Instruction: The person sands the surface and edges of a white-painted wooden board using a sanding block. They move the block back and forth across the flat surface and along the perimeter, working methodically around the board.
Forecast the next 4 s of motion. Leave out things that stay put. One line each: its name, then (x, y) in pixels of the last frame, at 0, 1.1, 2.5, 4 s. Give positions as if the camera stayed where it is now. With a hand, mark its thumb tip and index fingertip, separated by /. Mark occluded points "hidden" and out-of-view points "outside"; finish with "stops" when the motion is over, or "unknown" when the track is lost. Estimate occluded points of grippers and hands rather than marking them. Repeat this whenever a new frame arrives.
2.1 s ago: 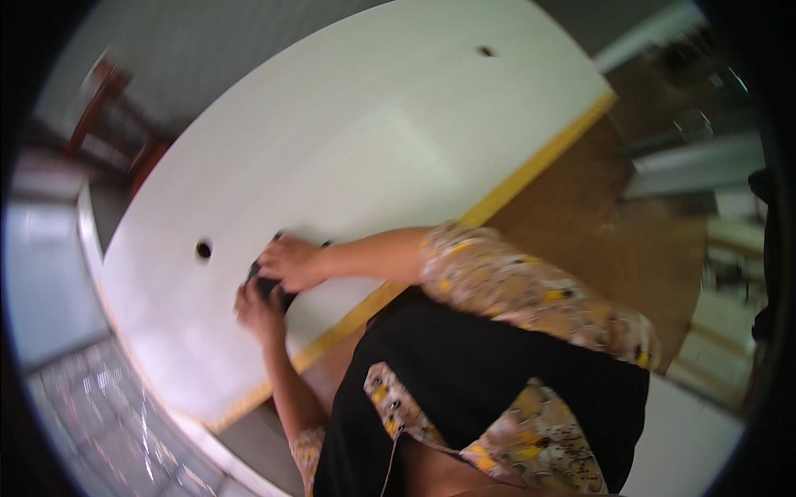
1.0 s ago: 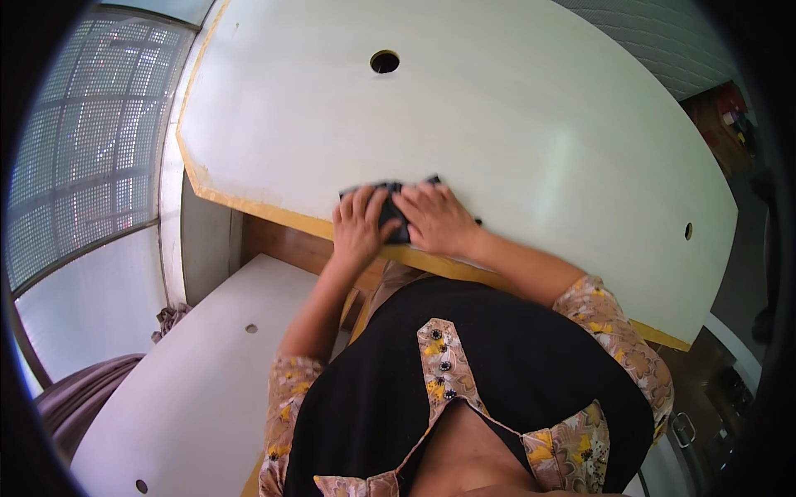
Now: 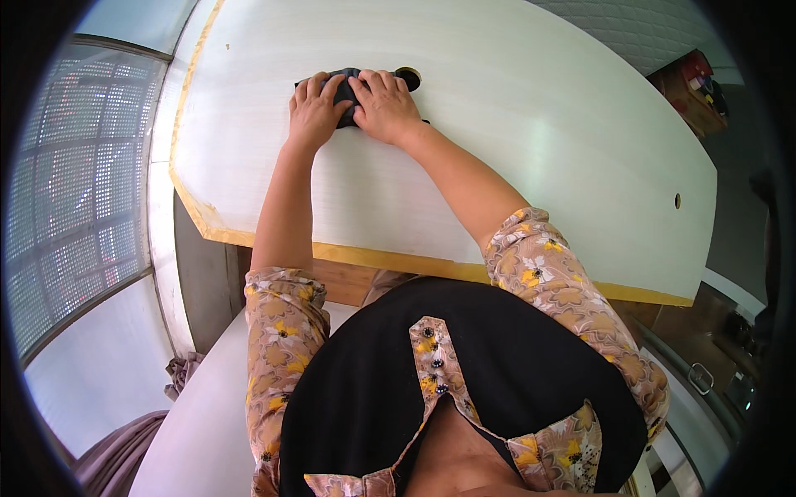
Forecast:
dark gray sanding block: (348, 97) (436, 177) (497, 123) (418, 237)
left hand: (346, 103)/(340, 76) (433, 187)/(435, 152) (490, 131)/(498, 103) (413, 246)/(406, 229)
right hand: (358, 109)/(352, 80) (446, 192)/(444, 159) (510, 128)/(511, 118) (439, 244)/(418, 233)

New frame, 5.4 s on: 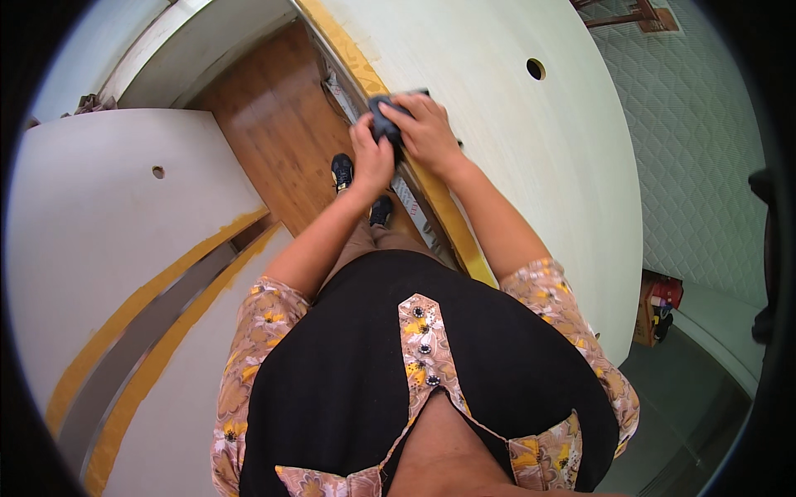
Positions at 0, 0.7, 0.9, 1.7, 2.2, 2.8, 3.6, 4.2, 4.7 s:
dark gray sanding block: (389, 119) (380, 107) (418, 173) (441, 211) (408, 147) (448, 199) (442, 160) (446, 155) (370, 29)
left hand: (382, 138)/(369, 114) (379, 120)/(360, 105) (418, 188)/(399, 168) (437, 220)/(422, 197) (408, 161)/(396, 139) (443, 207)/(422, 182) (438, 168)/(407, 145) (445, 168)/(412, 143) (370, 34)/(340, 25)
right hand: (400, 126)/(381, 108) (392, 111)/(373, 98) (431, 181)/(413, 166) (453, 222)/(438, 205) (417, 146)/(403, 132) (462, 206)/(451, 190) (467, 169)/(453, 148) (473, 171)/(459, 148) (393, 31)/(372, 13)

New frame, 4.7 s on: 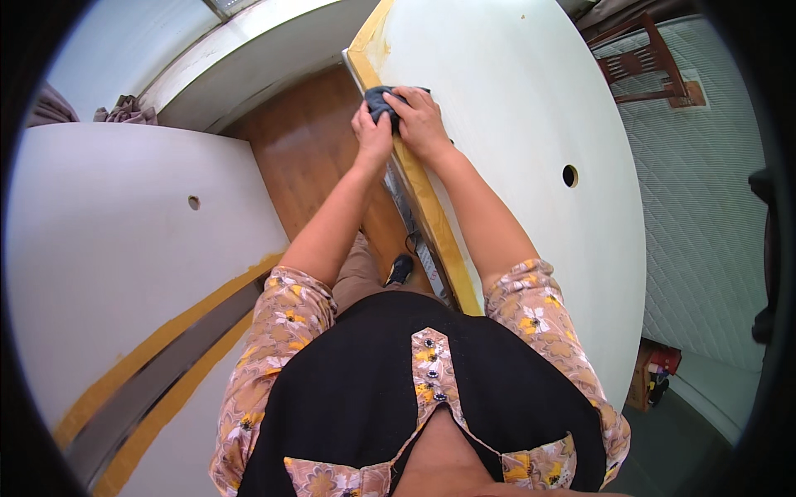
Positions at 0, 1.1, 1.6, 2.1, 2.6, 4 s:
dark gray sanding block: (384, 107) (374, 81) (381, 98) (389, 114) (400, 135) (411, 140)
left hand: (385, 111)/(364, 98) (372, 93)/(365, 83) (382, 111)/(369, 97) (392, 133)/(380, 117) (399, 151)/(382, 131) (412, 161)/(394, 143)
right hand: (400, 113)/(385, 96) (381, 85)/(369, 73) (388, 98)/(376, 81) (399, 120)/(383, 102) (411, 138)/(396, 122) (419, 144)/(405, 128)

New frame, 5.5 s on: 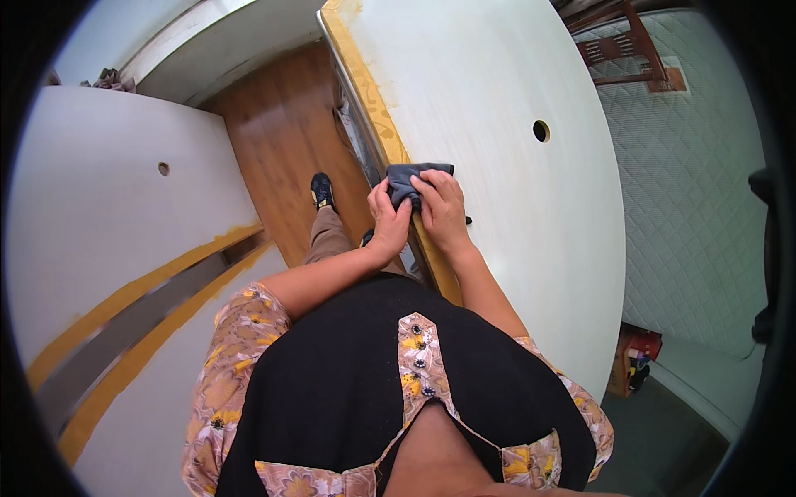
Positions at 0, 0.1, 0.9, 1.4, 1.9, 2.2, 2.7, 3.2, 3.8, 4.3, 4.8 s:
dark gray sanding block: (409, 185) (409, 186) (389, 148) (376, 133) (392, 173) (401, 184) (417, 198) (424, 100) (470, 132) (418, 181) (509, 153)
left hand: (406, 201)/(383, 179) (403, 198)/(380, 175) (390, 170)/(364, 155) (373, 150)/(357, 138) (394, 192)/(369, 173) (390, 195)/(389, 172) (403, 212)/(414, 178) (402, 103)/(423, 87) (452, 132)/(479, 123) (399, 181)/(435, 177) (495, 159)/(519, 151)
right hand: (422, 192)/(413, 175) (422, 195)/(413, 177) (400, 157)/(390, 141) (386, 141)/(375, 126) (406, 180)/(394, 164) (414, 190)/(405, 174) (428, 214)/(436, 188) (431, 118)/(437, 97) (469, 150)/(480, 135) (419, 203)/(427, 189) (512, 173)/(517, 160)

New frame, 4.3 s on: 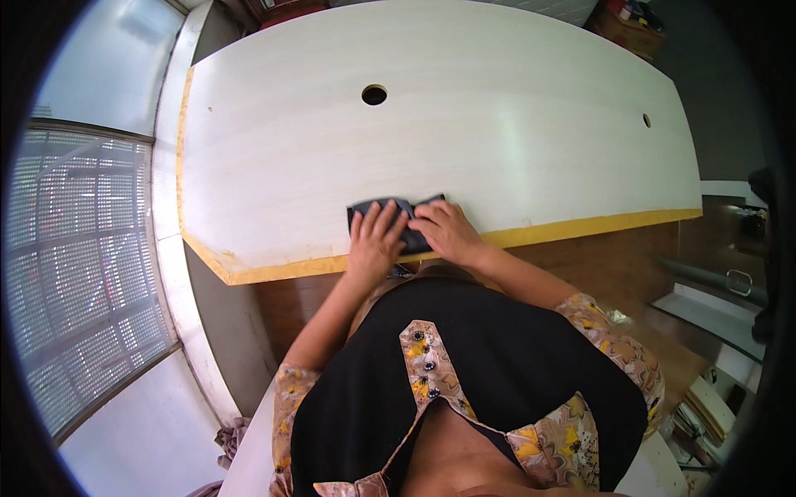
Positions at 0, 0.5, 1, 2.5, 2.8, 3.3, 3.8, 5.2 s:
dark gray sanding block: (403, 225) (393, 119) (425, 212) (432, 190) (438, 189) (443, 186) (445, 114) (444, 221)
left hand: (398, 240)/(403, 209) (396, 135)/(391, 107) (424, 229)/(426, 194) (431, 207)/(431, 180) (440, 204)/(440, 175) (438, 203)/(439, 178) (441, 127)/(439, 102) (435, 229)/(446, 210)
right hand: (423, 229)/(412, 221) (414, 120)/(401, 112) (445, 211)/(433, 202) (447, 199)/(443, 186) (453, 196)/(447, 180) (458, 192)/(453, 180) (460, 121)/(455, 109) (455, 233)/(453, 224)

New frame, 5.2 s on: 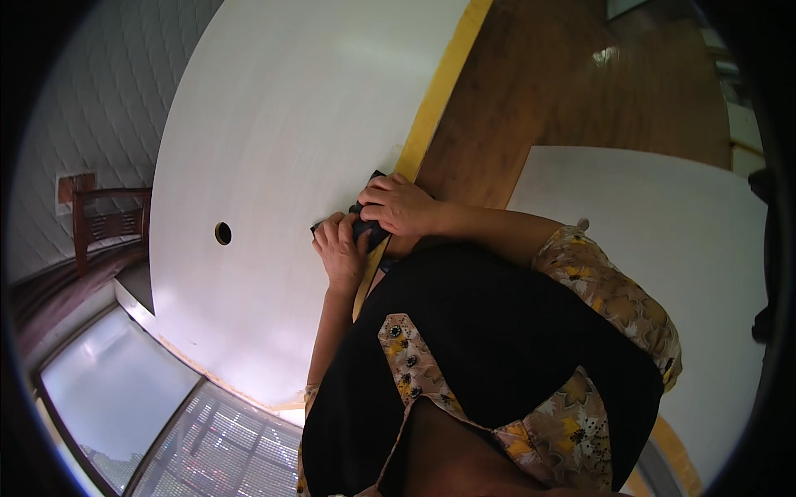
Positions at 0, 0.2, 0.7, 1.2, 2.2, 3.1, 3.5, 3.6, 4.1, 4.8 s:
dark gray sanding block: (358, 220) (355, 190) (390, 210) (425, 119) (425, 129) (434, 115) (450, 79) (435, 110) (455, 79) (392, 231)
left hand: (364, 229)/(350, 211) (360, 199)/(350, 180) (394, 219)/(397, 196) (434, 135)/(448, 115) (433, 144)/(456, 126) (442, 133)/(455, 111) (455, 98)/(466, 76) (441, 129)/(454, 109) (459, 100)/(470, 81) (391, 246)/(402, 229)
right hand: (374, 216)/(365, 215) (375, 187)/(367, 185) (404, 217)/(409, 207) (431, 135)/(438, 126) (425, 151)/(436, 134) (433, 141)/(445, 119) (445, 106)/(458, 88) (432, 139)/(446, 118) (448, 105)/(462, 87) (398, 239)/(405, 223)

